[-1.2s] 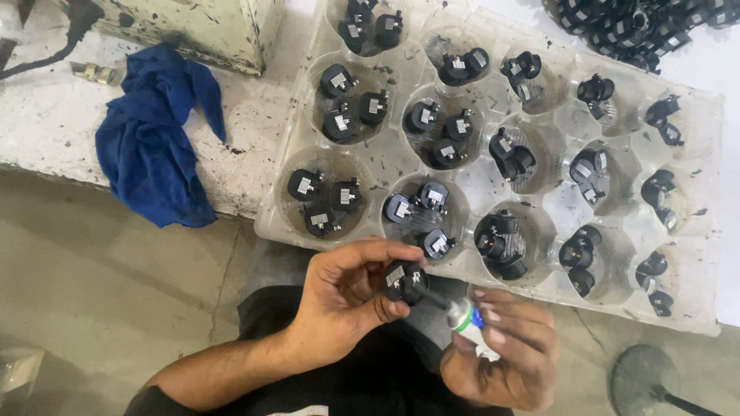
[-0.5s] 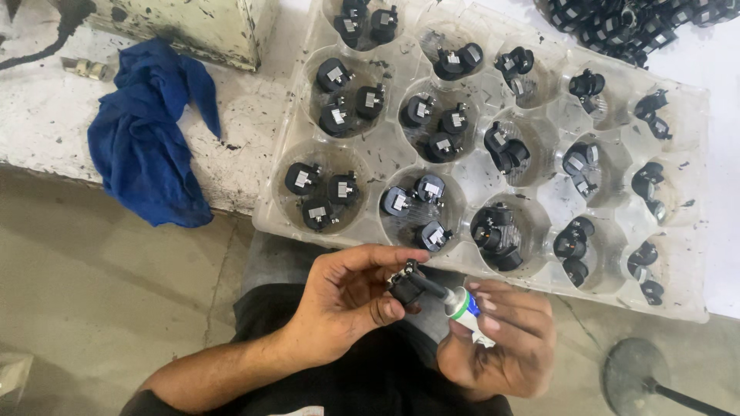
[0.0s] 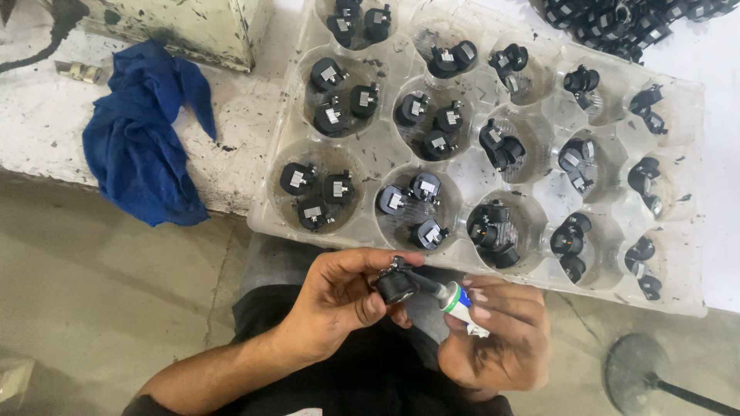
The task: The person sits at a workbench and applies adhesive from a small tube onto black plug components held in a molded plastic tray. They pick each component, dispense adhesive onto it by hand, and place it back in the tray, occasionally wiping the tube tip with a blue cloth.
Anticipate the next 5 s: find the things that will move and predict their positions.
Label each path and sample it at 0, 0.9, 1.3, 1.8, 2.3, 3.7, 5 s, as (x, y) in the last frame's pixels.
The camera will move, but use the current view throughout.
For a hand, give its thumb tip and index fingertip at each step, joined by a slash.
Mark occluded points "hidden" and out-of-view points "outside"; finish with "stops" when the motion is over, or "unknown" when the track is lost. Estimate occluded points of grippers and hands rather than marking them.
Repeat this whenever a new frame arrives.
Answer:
small adhesive tube with black nozzle: (457, 302) (527, 296) (536, 289) (524, 286) (504, 274) (437, 259) (448, 273)
round black plug component: (395, 284) (445, 27) (441, 26) (435, 24) stops
round black plug component: (443, 62) (443, 62) (443, 62) (442, 73) (410, 138) (377, 214) (393, 250)
left hand: (380, 298)/(397, 260) (438, 43)/(440, 22) (451, 49)/(446, 24) (463, 73)/(449, 29) (418, 173)/(429, 112) (374, 230)/(382, 185) (388, 275)/(405, 226)
right hand: (453, 300)/(481, 305) (526, 306)/(558, 315) (535, 297)/(563, 307) (527, 298)/(552, 303) (499, 281)/(532, 289) (432, 264)/(454, 280) (444, 276)/(472, 301)

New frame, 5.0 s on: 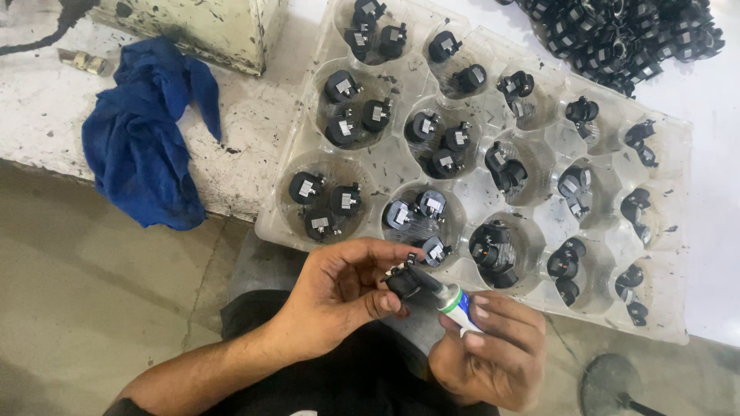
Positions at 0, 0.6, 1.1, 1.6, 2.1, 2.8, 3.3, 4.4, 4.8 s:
small adhesive tube with black nozzle: (454, 304) (450, 319) (523, 363) (519, 359) (531, 328) (546, 315) (485, 296) (469, 289) (469, 289)
round black plug component: (404, 280) (392, 294) (426, 213) (463, 81) hidden hidden (449, 76) stops
round black plug component: (471, 77) (471, 77) (471, 77) (471, 77) (468, 89) (493, 149) (400, 236) (410, 244) (407, 244)
left hand: (398, 304)/(416, 256) (375, 307)/(400, 271) (411, 237)/(426, 190) (459, 106)/(441, 72) (462, 100)/(461, 76) (500, 169)/(509, 137) (414, 246)/(420, 204) (407, 258)/(421, 212) (408, 260)/(419, 213)
right hand: (450, 306)/(478, 334) (449, 318)/(475, 346) (519, 372)/(556, 396) (519, 364)/(551, 388) (531, 335)/(569, 352) (543, 326)/(571, 321) (479, 302)/(508, 306) (468, 289)/(490, 299) (469, 290)/(492, 301)

